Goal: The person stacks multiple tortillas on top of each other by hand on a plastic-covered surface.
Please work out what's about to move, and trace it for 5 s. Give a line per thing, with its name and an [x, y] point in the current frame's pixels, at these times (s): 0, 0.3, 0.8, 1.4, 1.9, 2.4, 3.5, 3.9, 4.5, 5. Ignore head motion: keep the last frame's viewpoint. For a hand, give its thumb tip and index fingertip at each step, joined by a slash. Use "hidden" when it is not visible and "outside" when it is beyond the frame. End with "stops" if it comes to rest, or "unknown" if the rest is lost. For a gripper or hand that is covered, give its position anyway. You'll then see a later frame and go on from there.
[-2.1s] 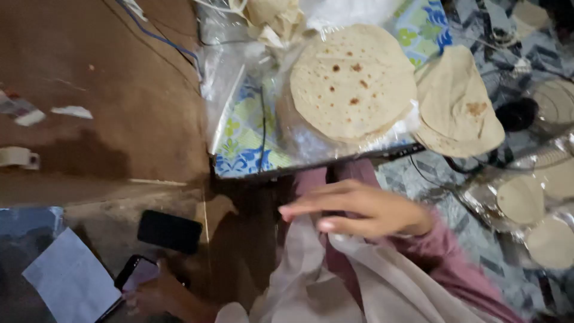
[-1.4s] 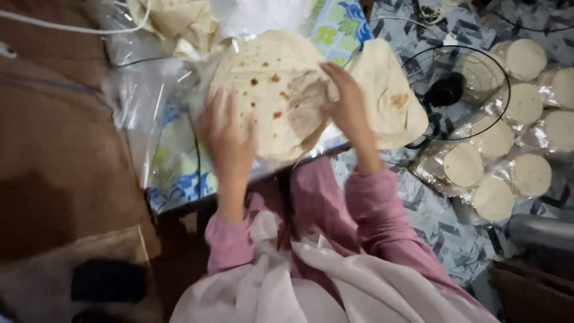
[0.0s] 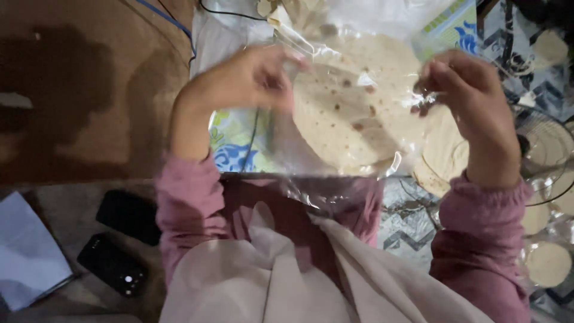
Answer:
wrinkled tortilla with dark spots: [444, 144] [444, 144] [444, 144] [444, 144] [457, 143] [465, 133] [347, 103] [362, 100] [369, 108] [370, 112]
clear plastic sheet: [352, 117] [331, 108] [338, 109] [336, 109] [340, 115] [340, 115] hidden hidden hidden hidden
left hand: [291, 109]/[309, 71] [285, 85]/[281, 90] [294, 128]/[292, 150] [325, 127]/[312, 89] [323, 134]/[311, 96] [325, 137]/[322, 102] [298, 83]/[307, 81] [314, 112]/[300, 78] [331, 136]/[317, 106] [343, 150]/[307, 106]
right hand: [430, 71]/[420, 77] [395, 53]/[398, 50] [379, 40]/[399, 16] [368, 105]/[388, 72] [410, 168]/[434, 147] [483, 133]/[475, 130] [384, 111]/[395, 90] [403, 114]/[422, 84] [407, 128]/[432, 98] [408, 133]/[434, 103]

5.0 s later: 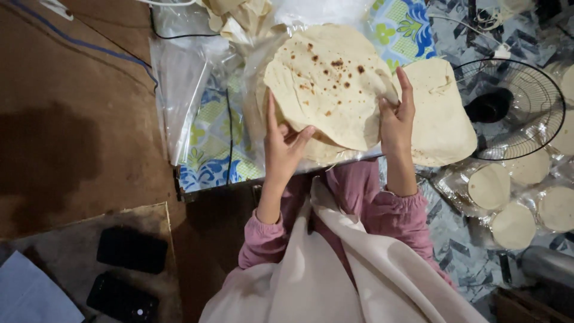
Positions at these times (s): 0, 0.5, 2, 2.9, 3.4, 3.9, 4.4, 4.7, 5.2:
wrinkled tortilla with dark spots: [330, 85] [319, 88] stops
clear plastic sheet: hidden hidden [306, 181] [318, 82] [320, 88] [320, 85] [323, 88] [322, 85] [321, 89]
left hand: [313, 130]/[268, 91] [296, 136]/[262, 116] [265, 196]/[261, 186] [190, 104]/[182, 105] [230, 108]/[176, 69] [309, 123]/[296, 79] [307, 119]/[279, 73] [303, 108]/[282, 69] [301, 127]/[269, 83]
right hand: [379, 101]/[399, 66] [361, 106]/[385, 67] [342, 165]/[337, 163] [388, 14]/[378, 21] [389, 55]/[414, 13] [385, 50]/[411, 10] [391, 40]/[398, 12] [407, 35]/[397, 16] [380, 48]/[381, 27]

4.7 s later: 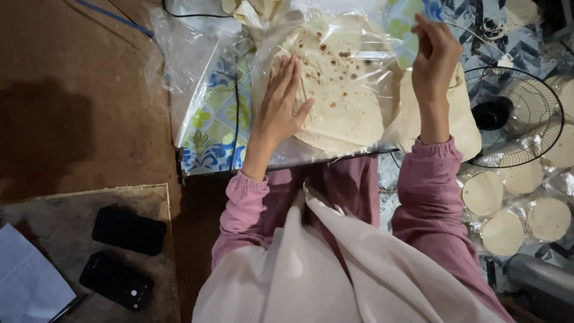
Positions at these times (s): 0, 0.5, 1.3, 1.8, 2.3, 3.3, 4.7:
pale tortilla with small spots: [452, 111] [452, 111] [452, 111] [433, 116] [434, 120] [429, 119] [425, 137]
left hand: [313, 100]/[296, 59] [310, 120]/[281, 72] [316, 138]/[282, 70] [307, 107]/[277, 71] [305, 108]/[277, 74] [306, 106]/[279, 70] [294, 115]/[266, 78]
right hand: [424, 34]/[417, 14] [395, 47]/[398, 25] [422, 101]/[440, 78] [472, 90]/[469, 101] [479, 98]/[479, 95] [462, 73]/[463, 64] [394, 83]/[399, 72]

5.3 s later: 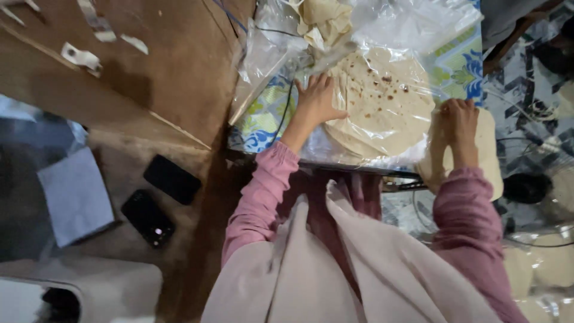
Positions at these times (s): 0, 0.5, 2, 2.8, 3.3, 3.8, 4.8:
pale tortilla with small spots: [462, 153] [474, 146] [465, 145] [472, 148] [468, 149] [463, 151] [455, 149]
left hand: [345, 116]/[331, 78] [351, 112]/[335, 73] [346, 115]/[332, 87] [346, 119]/[333, 91] [343, 119]/[329, 91] [345, 119]/[331, 92] [415, 188]/[422, 164]
right hand: [448, 111]/[445, 109] [443, 107]/[444, 108] [423, 159]/[427, 151] [426, 170]/[434, 160] [428, 161]/[433, 157] [420, 160]/[427, 162] [420, 162]/[424, 159]

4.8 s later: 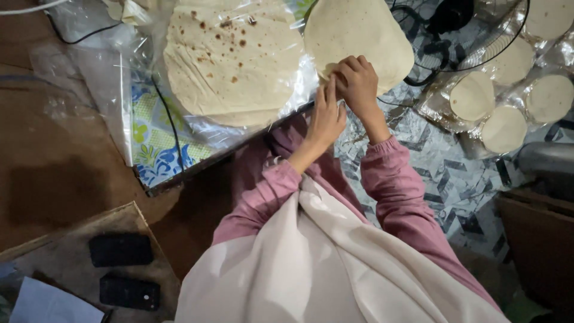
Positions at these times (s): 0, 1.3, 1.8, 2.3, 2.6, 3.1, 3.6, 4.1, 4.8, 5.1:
pale tortilla with small spots: [359, 41] [373, 33] [432, 28] [388, 108] [358, 164] [242, 26] [239, 31] [240, 44] stops
clear plastic sheet: hidden hidden hidden hidden hidden hidden hidden [129, 91] [237, 191] [235, 160]
left hand: [342, 106]/[335, 77] [334, 113]/[340, 81] [335, 110]/[341, 79] [370, 116]/[347, 67] [297, 150]/[297, 133] [201, 45]/[180, 34] [180, 61]/[156, 62] [165, 103]/[156, 99] [230, 193]/[193, 164] [181, 149]/[173, 142]
right hand: [334, 75]/[336, 69] [371, 32]/[378, 39] [470, 21]/[468, 3] unknown

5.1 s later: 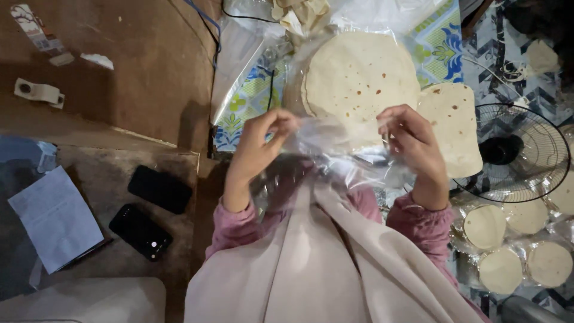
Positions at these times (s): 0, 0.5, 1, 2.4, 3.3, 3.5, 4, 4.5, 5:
tortilla with light brown spots: [447, 129] [447, 129] [447, 129] [447, 129] [435, 128] [438, 129] [440, 127] [437, 131] [455, 175]
clear plastic sheet: [332, 161] [357, 100] [360, 101] [363, 90] [350, 85] stops
left hand: [298, 131]/[295, 123] [317, 64]/[314, 68] [312, 70]/[309, 75] [317, 96]/[306, 58] [348, 117]/[328, 78] [349, 118]/[329, 79] stops
right hand: [391, 133]/[384, 121] [414, 76]/[452, 33] [409, 91]/[456, 46] [412, 110]/[415, 94] [474, 120]/[474, 127] [473, 122]/[472, 126] [480, 119]/[483, 121] [446, 154]/[449, 155] [526, 142]/[522, 155]

